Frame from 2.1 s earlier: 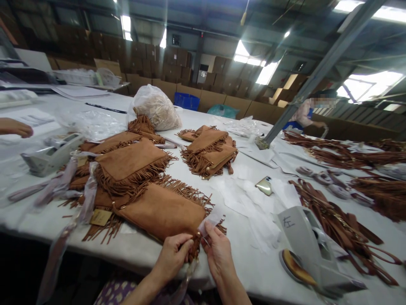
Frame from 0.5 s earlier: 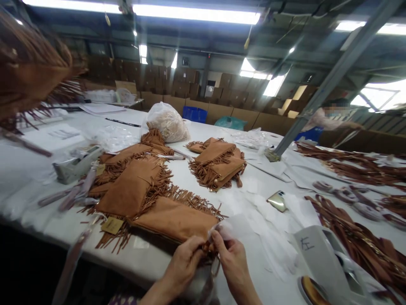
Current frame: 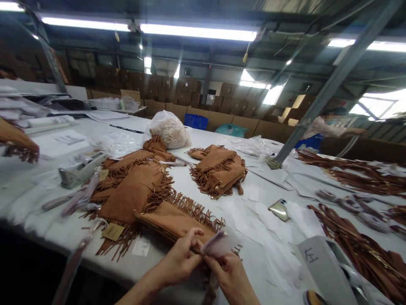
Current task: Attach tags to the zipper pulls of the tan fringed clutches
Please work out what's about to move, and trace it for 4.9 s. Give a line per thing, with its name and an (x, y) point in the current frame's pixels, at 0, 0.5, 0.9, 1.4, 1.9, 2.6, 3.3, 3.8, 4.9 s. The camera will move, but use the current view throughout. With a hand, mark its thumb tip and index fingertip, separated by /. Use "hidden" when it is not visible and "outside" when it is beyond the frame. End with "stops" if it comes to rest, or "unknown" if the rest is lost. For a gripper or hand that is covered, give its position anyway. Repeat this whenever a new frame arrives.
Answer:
white tissue paper wrap: (217, 245) (209, 243) (210, 243) (207, 242) (214, 242) (217, 244) (223, 249) (219, 252) hidden
left hand: (203, 258)/(205, 237) (200, 245)/(200, 255) (198, 243)/(199, 251) (203, 248)/(202, 256) (210, 250)/(208, 254) (213, 254)/(210, 253) (213, 258)/(214, 258) (214, 256)/(211, 262) unknown
right hand: (204, 254)/(206, 268) (206, 257)/(203, 237) (204, 243)/(203, 244) (206, 248)/(203, 242) (206, 243)/(207, 250) (212, 248)/(213, 255) (212, 244)/(215, 257) (214, 241)/(213, 254) outside

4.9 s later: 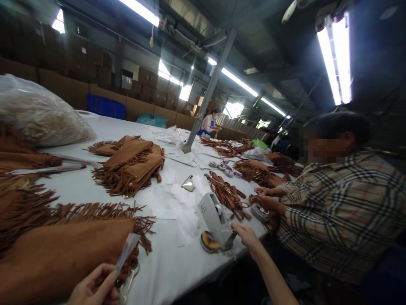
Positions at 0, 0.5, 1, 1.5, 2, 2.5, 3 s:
tan fringed clutch: hidden hidden (68, 253) (62, 249) stops
white tissue paper wrap: hidden hidden (126, 250) (126, 246) (125, 244) (131, 241) (120, 243)
piece of clear tape: hidden (233, 230) (230, 251) (113, 272) (118, 260) hidden hidden
right hand: (232, 221)/(231, 227) (233, 222)/(234, 226) (239, 246)/(238, 251) (119, 267)/(119, 278) (114, 258)/(119, 263) (118, 255)/(123, 269) (138, 240)/(139, 237)

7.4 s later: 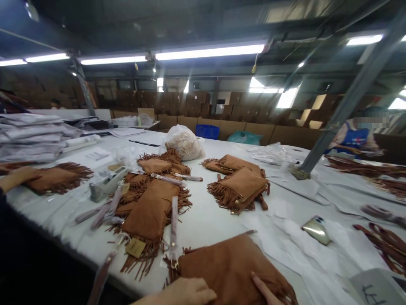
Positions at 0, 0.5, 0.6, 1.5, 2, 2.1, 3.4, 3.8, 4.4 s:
tan fringed clutch: (232, 271) (224, 276) (223, 272) (207, 248) (208, 248) (208, 248) (206, 249) (206, 247) (207, 245)
left hand: (205, 299)/(215, 295) (177, 235)/(171, 246) (168, 258)/(162, 258) outside (177, 296)/outside (181, 291)/outside (174, 302)/outside (169, 303)/(170, 299) (170, 303)/outside
right hand: (254, 269)/(256, 260) (247, 272)/(255, 262) (247, 262)/(251, 254) (184, 287)/outside (183, 283)/outside (182, 286)/outside (171, 297)/outside (173, 287)/outside (171, 283)/outside

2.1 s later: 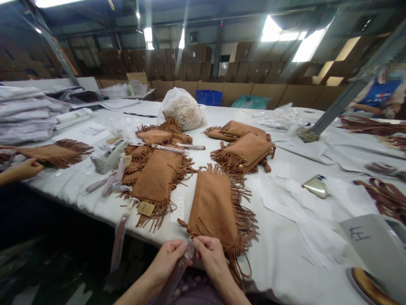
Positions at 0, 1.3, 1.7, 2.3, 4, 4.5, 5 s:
piece of clear tape: hidden hidden hidden hidden hidden outside (233, 278)
left hand: (191, 240)/(194, 254) (187, 248)/(189, 266) (182, 248)/(182, 246) (183, 249)/(184, 251) unknown
right hand: (192, 237)/(197, 255) (183, 245)/(188, 261) (184, 238)/(185, 257) (182, 235)/(188, 251) outside outside (242, 278)/(237, 283)

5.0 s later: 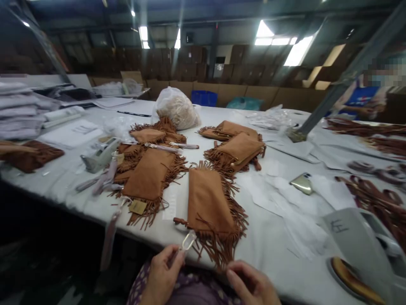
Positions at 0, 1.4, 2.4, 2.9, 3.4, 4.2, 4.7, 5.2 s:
tan fringed clutch: (209, 202) (210, 203) (209, 203) (213, 204) (210, 202) (210, 201) (207, 195) (202, 197)
piece of clear tape: (221, 270) (186, 251) hidden hidden hidden hidden hidden hidden
left hand: (185, 248)/(187, 254) (183, 256)/(189, 252) (188, 244)/(185, 256) (189, 243)/(187, 247) (187, 245)/(187, 246) (195, 208)/(189, 211) (196, 215)/(195, 211) (213, 232)/(218, 236)
right hand: (229, 269)/(226, 275) (186, 246)/(193, 256) (197, 241)/(197, 256) (191, 242)/(196, 233) (194, 236)/(188, 245) (208, 238)/(207, 221) (211, 229)/(206, 213) (214, 227)/(211, 226)

